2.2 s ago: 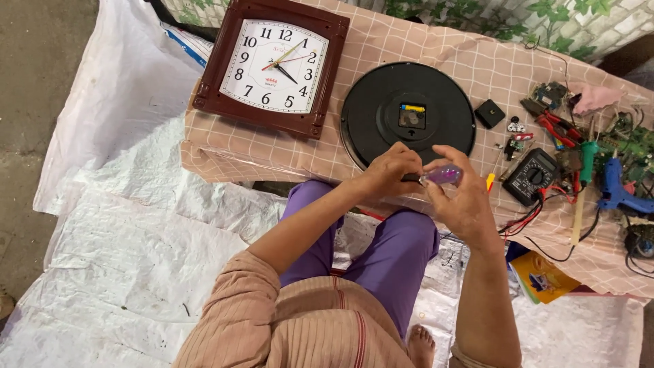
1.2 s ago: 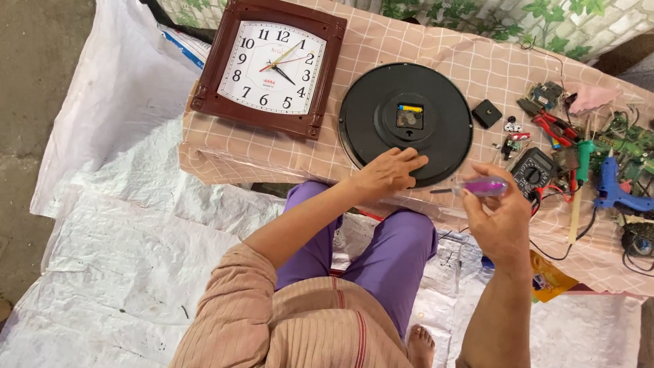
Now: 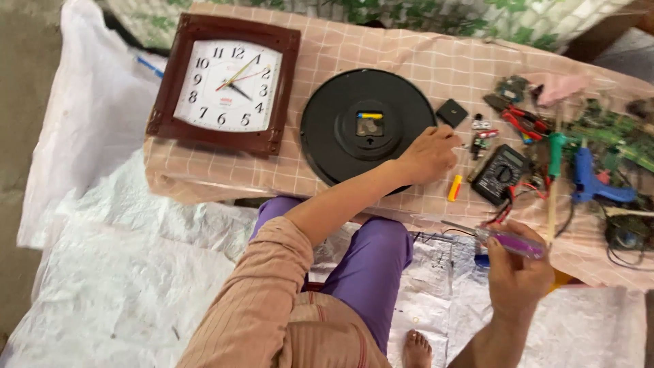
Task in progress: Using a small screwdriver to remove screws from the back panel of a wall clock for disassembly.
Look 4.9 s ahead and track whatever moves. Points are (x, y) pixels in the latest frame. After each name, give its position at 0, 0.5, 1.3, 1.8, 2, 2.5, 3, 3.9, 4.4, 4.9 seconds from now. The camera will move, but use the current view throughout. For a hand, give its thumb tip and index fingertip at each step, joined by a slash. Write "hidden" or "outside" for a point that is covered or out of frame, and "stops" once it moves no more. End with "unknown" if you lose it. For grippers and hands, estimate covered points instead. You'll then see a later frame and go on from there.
purple-handled screwdriver: (505, 241) (478, 227) (507, 235) (504, 233) (505, 231) (503, 231) (502, 232) stops
small black square clock movement: (452, 112) (452, 112) (452, 112) (452, 112) (461, 121) (477, 135) stops
left hand: (448, 165)/(445, 167) (288, 139)/(285, 141) (453, 88)/(454, 94) (443, 90)/(449, 88) (452, 129)/(448, 117) (464, 138)/(462, 131) (470, 130)/(475, 131) (466, 122)/(463, 120) (482, 142)/(481, 141) (466, 150)/(465, 150)
right hand: (493, 245)/(512, 227) (472, 233)/(485, 214) (494, 240)/(507, 223) (491, 237)/(503, 222) (494, 236)/(505, 221) (492, 235)/(506, 221) stops

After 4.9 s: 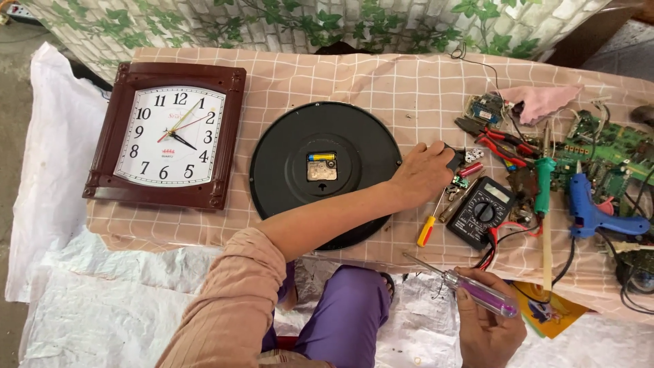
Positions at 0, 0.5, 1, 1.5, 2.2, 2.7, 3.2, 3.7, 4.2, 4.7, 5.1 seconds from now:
purple-handled screwdriver: (472, 289) (475, 288) (477, 288) (479, 291) (489, 298) (411, 281) (271, 220) (236, 195) (459, 156) (464, 152) (460, 149)
small black square clock movement: (454, 158) (455, 163) (457, 167) stops
left hand: (438, 179)/(438, 179) (457, 183)/(470, 149) (463, 192)/(483, 161) (406, 119)/(404, 121) (403, 100)/(407, 92) (250, 230)/(244, 211) (267, 227)/(254, 207) (229, 214)/(222, 204) (371, 176)/(369, 139) (429, 168)/(439, 161) (431, 168)/(435, 164)
right hand: (460, 293)/(479, 275) (463, 292)/(482, 273) (464, 294)/(482, 274) (466, 297)/(480, 277) (476, 301)/(489, 286) (400, 286)/(412, 263) (258, 224)/(268, 208) (227, 200)/(231, 186) (446, 158)/(456, 148) (446, 157)/(458, 143) (444, 154)/(455, 141)

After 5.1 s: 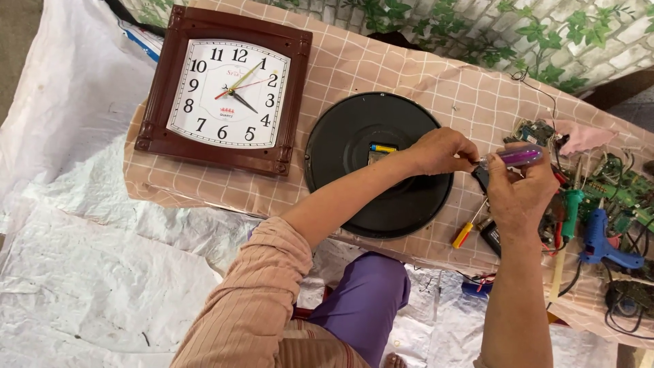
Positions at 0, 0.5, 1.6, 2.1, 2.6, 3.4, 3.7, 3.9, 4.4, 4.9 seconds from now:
purple-handled screwdriver: (511, 157) (506, 157) (507, 156) (509, 150) (507, 148) (514, 147) (515, 144) (517, 145) (510, 145) (510, 147)
left hand: (467, 169)/(471, 166) (473, 169)/(490, 155) (475, 173)/(498, 146) (495, 168)/(490, 158) (500, 167)/(502, 153) (493, 166)/(504, 147) (495, 157)/(513, 147) (502, 163)/(503, 149) (494, 165)/(509, 147) (487, 165)/(500, 156)
right hand: (495, 159)/(508, 149) (491, 162)/(504, 148) (502, 155)/(515, 142) (512, 143)/(526, 142) (511, 143)/(520, 137) (512, 147)/(530, 117) (522, 157)/(513, 131) (510, 148)/(529, 134) (506, 155)/(517, 126) (503, 157)/(516, 120)

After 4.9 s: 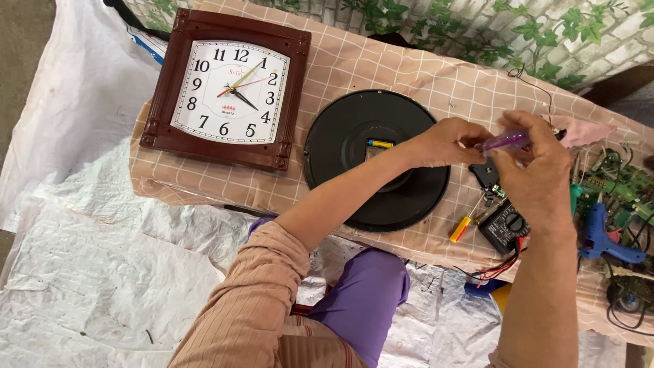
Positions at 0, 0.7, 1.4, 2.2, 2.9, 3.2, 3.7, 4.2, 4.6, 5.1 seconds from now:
purple-handled screwdriver: (501, 142) (497, 138) (493, 149) (496, 145) (494, 146) (496, 145) (491, 144) (487, 141) (491, 145) (497, 150)
left hand: (480, 162)/(493, 153) (478, 156)/(490, 149) (479, 171)/(486, 147) (477, 165)/(481, 146) (475, 168)/(475, 152) (473, 165)/(479, 150) (476, 167)/(472, 148) (476, 165)/(481, 149) (470, 163)/(484, 149) (475, 171)/(476, 154)
right hand: (495, 153)/(506, 116) (503, 152)/(508, 112) (491, 165)/(495, 125) (486, 150)/(505, 119) (478, 149)/(502, 123) (486, 155)/(512, 112) (479, 151)/(496, 123) (486, 157)/(491, 118) (486, 156)/(497, 115) (484, 155)/(506, 111)

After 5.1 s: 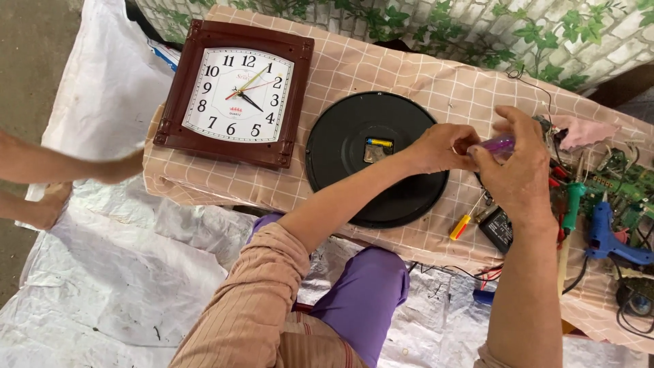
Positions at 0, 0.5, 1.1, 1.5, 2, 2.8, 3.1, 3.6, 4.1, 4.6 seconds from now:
purple-handled screwdriver: (493, 147) (511, 157) (515, 184) (515, 185) (522, 203) (526, 244) (456, 214) (452, 217) (421, 267) (399, 260)
round black wall clock: (377, 158) (377, 158) (377, 158) (377, 158) (377, 158) (377, 158) (377, 158) (372, 163) (370, 180) (376, 183)
left hand: (475, 169)/(475, 153) (449, 160)/(448, 154) (446, 152)/(447, 150) (457, 154)/(455, 149) (449, 102)/(444, 101) (407, 136)/(410, 111) (305, 201)/(287, 173) (300, 181)/(297, 165) (309, 177)/(306, 154) (343, 153)/(339, 147)
right hand: (480, 152)/(499, 108) (508, 166)/(523, 122) (506, 190)/(526, 155) (505, 190)/(528, 159) (511, 199)/(541, 179) (525, 238)/(571, 215) (447, 188)/(456, 172) (438, 193)/(443, 185) (421, 237)/(440, 218) (388, 252)/(431, 233)

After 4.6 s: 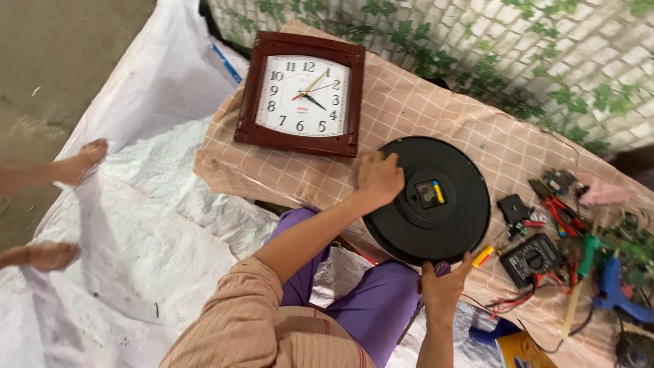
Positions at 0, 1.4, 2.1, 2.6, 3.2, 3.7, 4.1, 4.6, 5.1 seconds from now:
purple-handled screwdriver: (437, 276) (445, 297) (467, 307) (637, 334) (598, 247) (589, 237) (593, 228) (490, 265) (469, 286)
round black wall clock: (425, 201) (442, 197) (442, 180) (448, 192) (445, 187) (443, 190) stops
left hand: (398, 170)/(393, 164) (421, 194)/(399, 166) (462, 223)/(460, 182) (454, 226)/(469, 195) (460, 215)/(475, 187) (455, 217)/(466, 168) (458, 211)/(467, 173) (423, 176)/(406, 152) (446, 153)/(437, 135)
right hand: (428, 266)/(470, 255) (449, 265)/(480, 258) (481, 281)/(499, 265) outside (609, 239)/(631, 236) (605, 225)/(618, 224) (590, 213)/(599, 204) (484, 240)/(491, 232) (453, 264)/(459, 261)

